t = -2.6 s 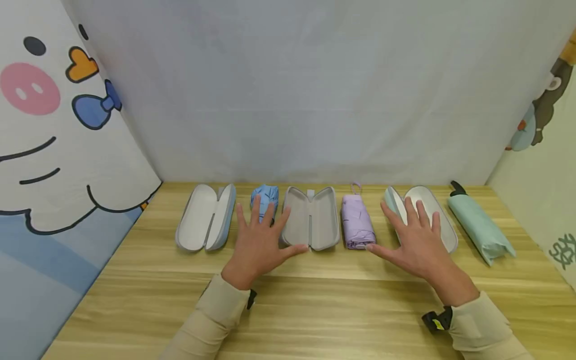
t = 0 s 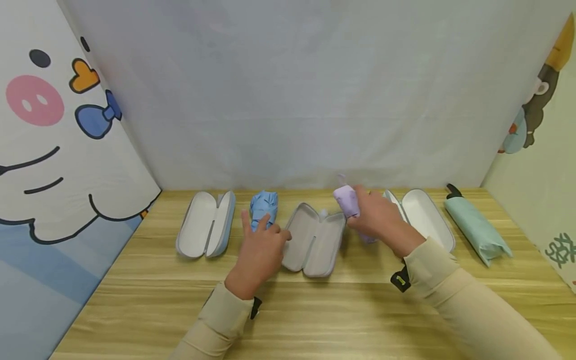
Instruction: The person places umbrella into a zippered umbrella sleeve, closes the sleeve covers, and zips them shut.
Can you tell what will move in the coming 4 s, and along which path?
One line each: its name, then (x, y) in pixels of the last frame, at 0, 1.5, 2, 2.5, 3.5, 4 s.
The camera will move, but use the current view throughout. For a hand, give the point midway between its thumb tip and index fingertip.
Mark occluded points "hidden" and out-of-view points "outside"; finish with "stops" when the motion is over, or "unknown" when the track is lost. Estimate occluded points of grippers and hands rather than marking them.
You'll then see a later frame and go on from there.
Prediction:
purple zippered umbrella case: (313, 240) (326, 272) (331, 282) (333, 292) (333, 299) (333, 304)
folded purple umbrella: (355, 212) (357, 280) (343, 296) (334, 307) (334, 313) (333, 313)
left hand: (282, 237) (302, 233) (308, 238) (309, 244) (319, 252) (318, 262)
right hand: (346, 203) (353, 270) (342, 286) (331, 296) (325, 309) (334, 303)

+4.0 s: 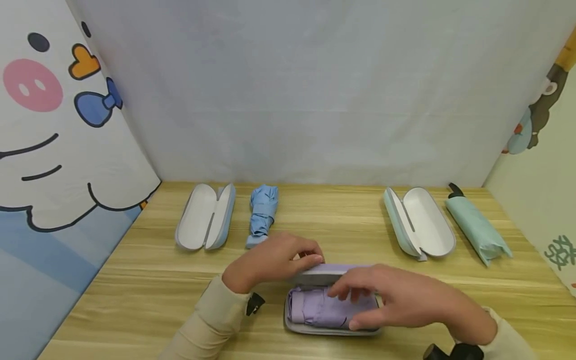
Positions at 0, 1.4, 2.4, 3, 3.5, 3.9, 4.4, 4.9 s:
purple zippered umbrella case: (331, 300) (333, 309) (342, 310) (350, 309) (352, 309) (355, 299) (366, 286) (367, 273)
left hand: (317, 258) (307, 296) (313, 282) (308, 264) (310, 262) (309, 255) (305, 249) (303, 246)
right hand: (333, 299) (331, 290) (330, 294) (338, 292) (339, 291) (342, 282) (351, 268) (352, 256)

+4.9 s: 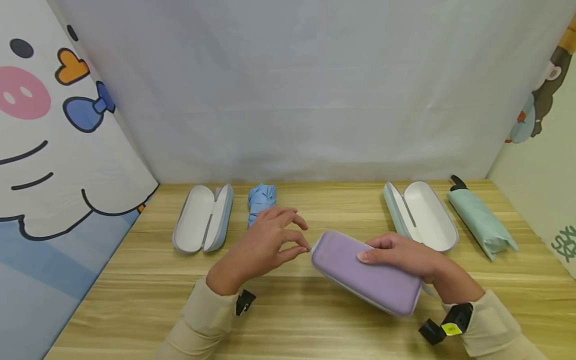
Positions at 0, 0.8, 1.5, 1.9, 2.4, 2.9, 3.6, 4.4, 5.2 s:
purple zippered umbrella case: (367, 273) (358, 259) (352, 253) (353, 247) (349, 238) (340, 241) (336, 261) (336, 276) (340, 289)
left hand: (301, 246) (302, 246) (311, 251) (315, 247) (318, 237) (320, 246) (314, 256) (316, 251) (320, 256)
right hand: (352, 256) (347, 241) (342, 235) (346, 229) (348, 223) (341, 228) (355, 232) (351, 254) (349, 259)

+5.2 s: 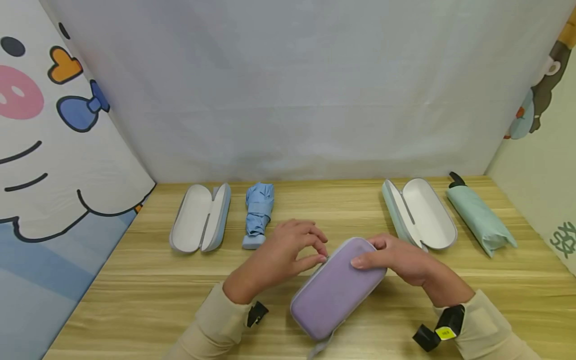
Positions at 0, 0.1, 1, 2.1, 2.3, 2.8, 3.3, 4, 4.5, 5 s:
purple zippered umbrella case: (338, 288) (338, 288) (353, 259) (363, 226) (361, 221) (356, 218) (351, 220) (335, 225) (335, 226) (342, 217)
left hand: (318, 255) (317, 253) (307, 244) (300, 235) (300, 234) (299, 232) (303, 234) (286, 223) stops
right hand: (347, 258) (348, 258) (363, 238) (374, 204) (375, 202) (372, 201) (368, 208) (345, 224) stops

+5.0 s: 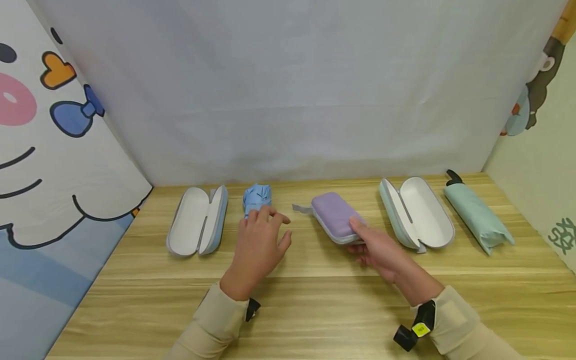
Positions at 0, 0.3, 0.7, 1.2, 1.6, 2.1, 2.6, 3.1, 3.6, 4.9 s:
purple zippered umbrella case: (338, 218) (331, 222) stops
light blue zippered umbrella case: (198, 221) (198, 221) (198, 221) (198, 221) (198, 221) (199, 221) (197, 213) (253, 217) (310, 271) (339, 316)
left hand: (286, 225) (285, 225) (274, 223) (244, 213) (207, 205) (178, 220) (171, 215) (221, 201) (280, 233) (290, 233)
right hand: (342, 224) (333, 234) (336, 248) (340, 248) (341, 248) (341, 249) (342, 248) (357, 226) (365, 219) (367, 221)

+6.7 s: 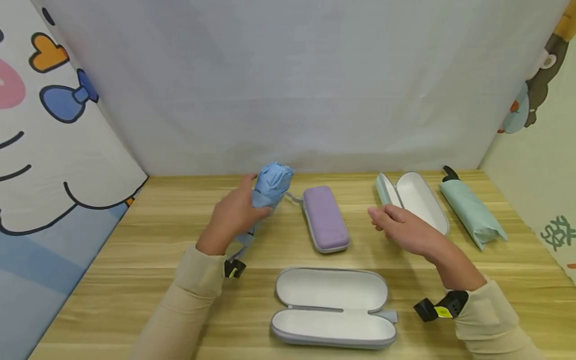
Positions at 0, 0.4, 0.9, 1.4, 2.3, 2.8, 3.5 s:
folded blue umbrella: (263, 200) (313, 235) (345, 261) (343, 268) (346, 295) (343, 310) (340, 311)
left hand: (262, 190) (309, 217) (338, 250) (335, 255) (337, 286) (337, 300) (329, 289)
right hand: (362, 215) (361, 215) (361, 220) (354, 238) (354, 269) (356, 266) (356, 264)

